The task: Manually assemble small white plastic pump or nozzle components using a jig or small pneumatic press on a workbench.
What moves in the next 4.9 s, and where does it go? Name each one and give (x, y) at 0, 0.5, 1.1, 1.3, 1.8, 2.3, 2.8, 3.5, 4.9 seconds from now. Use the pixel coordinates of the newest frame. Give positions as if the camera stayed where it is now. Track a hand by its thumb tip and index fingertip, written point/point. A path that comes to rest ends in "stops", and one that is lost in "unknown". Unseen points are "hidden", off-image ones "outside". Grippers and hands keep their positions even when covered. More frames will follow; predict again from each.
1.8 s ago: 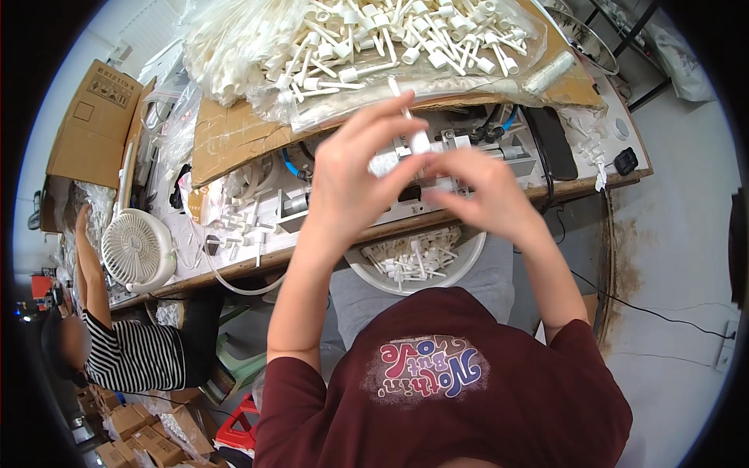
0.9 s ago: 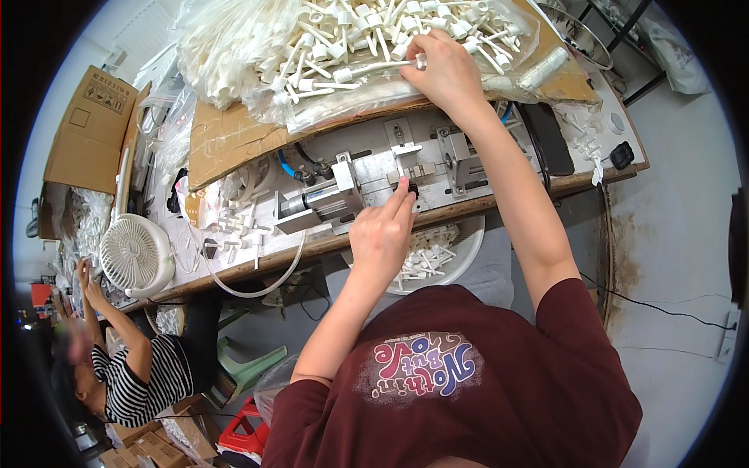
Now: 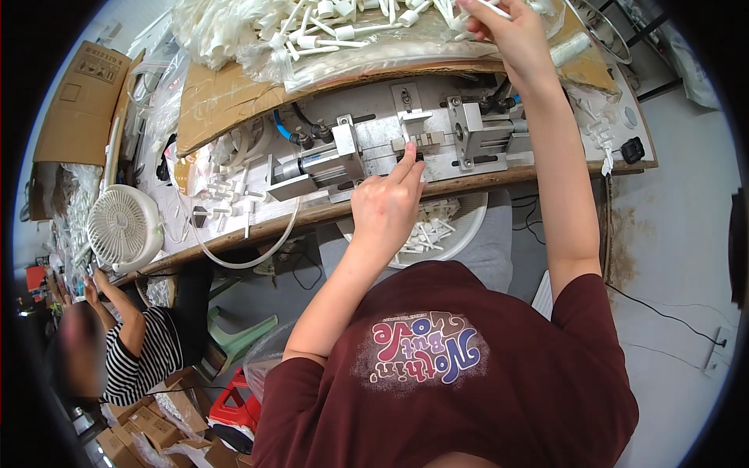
white plastic nozzle: hidden (462, 51) (419, 160) (411, 162) (410, 145) (409, 145) hidden hidden hidden
white plastic nozzle: hidden (448, 93) (429, 166) (447, 163) (464, 173) (470, 194) (469, 199) (408, 153) (410, 174)
white plastic nozzle: hidden hidden hidden (453, 185) (456, 188) (469, 219) (478, 203) (469, 199) (448, 207)
white plastic nozzle: hidden (455, 79) (470, 174) (488, 173) (494, 179) (499, 188) (494, 185) (501, 181) (467, 197)
left hand: (420, 186)/(419, 168) (419, 185)/(416, 168) (436, 200)/(428, 173) (422, 194)/(416, 171) (418, 185)/(419, 165) (420, 185)/(417, 168) (461, 229)/(462, 201) (413, 191)/(413, 171) (441, 239)/(451, 195)
right hand: outside (488, 54)/(456, 44) (443, 170)/(429, 158) (460, 165)/(458, 163) (466, 176)/(464, 169) (470, 180)/(464, 182) (466, 170)/(459, 186) (478, 164)/(469, 162) (469, 163)/(449, 157)

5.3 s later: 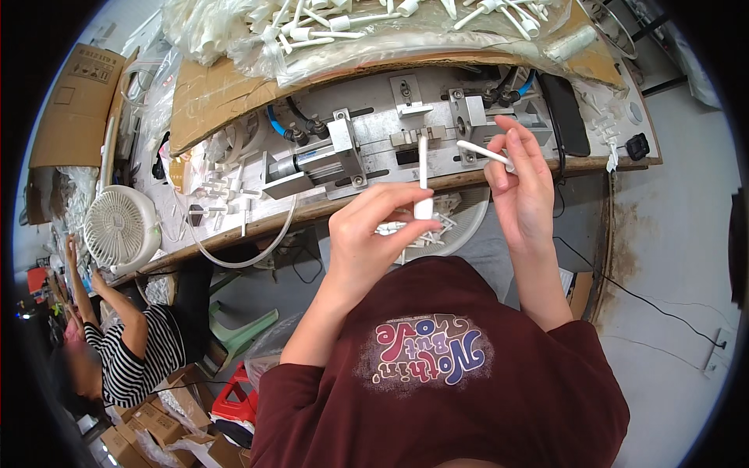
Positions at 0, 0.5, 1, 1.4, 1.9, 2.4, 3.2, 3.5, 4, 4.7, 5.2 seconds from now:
white plastic nozzle: (424, 187) (409, 140) (408, 141) (408, 141) (426, 228) (429, 244) hidden hidden hidden hidden hidden
white plastic nozzle: (489, 154) (499, 152) (500, 151) (461, 151) (413, 147) (407, 138) (415, 174) hidden hidden hidden hidden
white plastic nozzle: hidden hidden hidden hidden hidden hidden hidden hidden hidden outside (447, 49)
left hand: (431, 221)/(428, 190) (417, 181)/(417, 162) (414, 183)/(416, 166) (416, 187)/(416, 167) (426, 257)/(426, 238) (430, 258)/(431, 240) (422, 245)/(419, 220) (416, 243)/(417, 223) (418, 245)/(421, 227) (415, 239)/(420, 219) (389, 154)/(367, 101)
right hand: (514, 137)/(497, 119) (538, 142)/(500, 125) (491, 173)/(497, 135) (455, 185)/(462, 155) (424, 187)/(420, 170) (427, 181)/(419, 169) (423, 195)/(425, 177) (419, 69)/(424, 55) (395, 3)/outside outside (423, 37)/(421, 51)

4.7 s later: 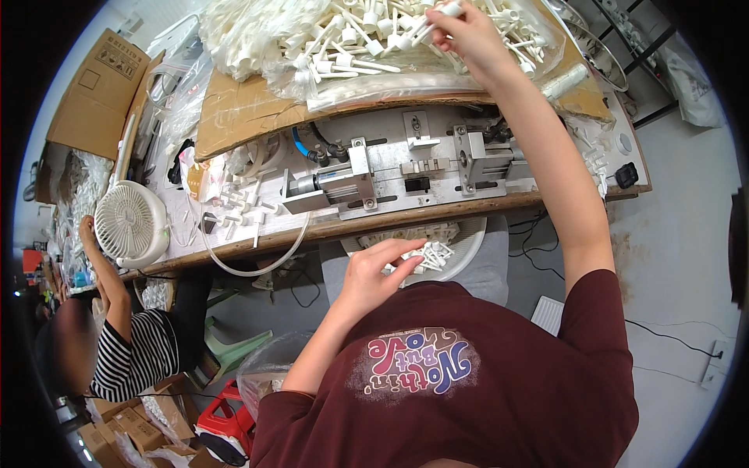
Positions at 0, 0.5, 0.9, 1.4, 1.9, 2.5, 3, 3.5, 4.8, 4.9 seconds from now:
white plastic nozzle: hidden (421, 120) (418, 186) (416, 168) (417, 177) hidden hidden hidden hidden hidden
white plastic nozzle: hidden (429, 124) (456, 179) (463, 196) (460, 203) (420, 195) (415, 167) (415, 167) hidden hidden
white plastic nozzle: (441, 18) (454, 90) (477, 159) (485, 178) (482, 183) (482, 184) (485, 175) (468, 181) (414, 164) (413, 164)
left hand: (418, 259)/(422, 241) (402, 179)/(388, 131) (423, 215)/(421, 195) (423, 209)/(425, 190) (427, 217)/(428, 192) (426, 225)/(424, 205) (421, 211)/(422, 191) (422, 209)/(423, 191) (436, 273)/(429, 258) (435, 266)/(426, 255)
right hand: (430, 18)/(426, 20) (435, 79)/(433, 91) (466, 145)/(461, 153) (478, 164)/(471, 169) (477, 170)/(469, 173) (477, 167)/(460, 159) (517, 163)/(462, 154) (465, 206)/(467, 172) (421, 208)/(421, 197) (421, 207)/(421, 197)

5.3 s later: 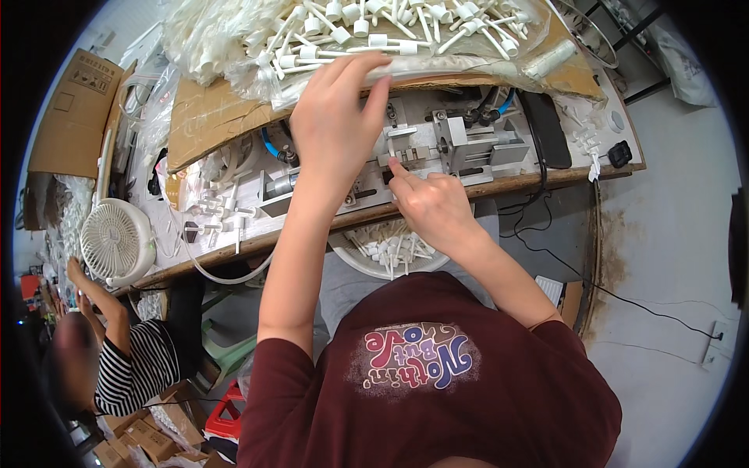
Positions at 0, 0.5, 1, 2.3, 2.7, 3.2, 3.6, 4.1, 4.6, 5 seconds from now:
white plastic nozzle: (392, 156) (397, 218) hidden hidden hidden hidden hidden hidden hidden hidden
white plastic nozzle: hidden hidden (410, 48) (396, 162) (393, 158) (394, 186) hidden hidden hidden hidden
white plastic nozzle: hidden hidden hidden (314, 145) (344, 162) (377, 189) (401, 203) (393, 165) (393, 154) (394, 155)
bunch of white plastic nozzles: hidden hidden hidden hidden hidden hidden hidden (376, 31) outside (433, 4)
left hand: (379, 72)/(380, 70) (386, 52)/(392, 38) (397, 55)/(402, 40) (314, 155)/(311, 114) (356, 197)/(340, 166) (378, 221)/(376, 193) (402, 232)/(401, 211) (401, 207)/(400, 188) stops
right hand: (402, 194)/(405, 190) (405, 256)/(403, 236) (404, 260)/(403, 237) (406, 203)/(402, 189) (407, 199)/(402, 187) (428, 43)/(413, 17) (404, 11)/outside (377, 39)/(378, 8) (413, 6)/outside outside

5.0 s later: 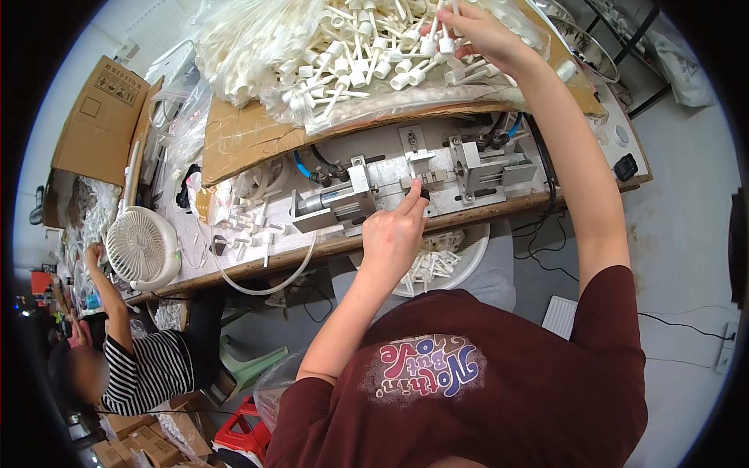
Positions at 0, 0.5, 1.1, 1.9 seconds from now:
white plastic nozzle: (415, 177) (432, 221) hidden hidden
white plastic nozzle: (429, 37) (428, 71) (416, 189) (416, 180)
bunch of white plastic nozzles: (447, 35) (451, 68) (475, 172) (484, 186)
left hand: (422, 221)/(422, 204) (438, 248)/(431, 214) (416, 224)/(418, 205) (422, 219)/(425, 204)
right hand: (438, 13)/(436, 26) (434, 40)/(427, 54) (473, 147)/(462, 157) (485, 159)/(474, 170)

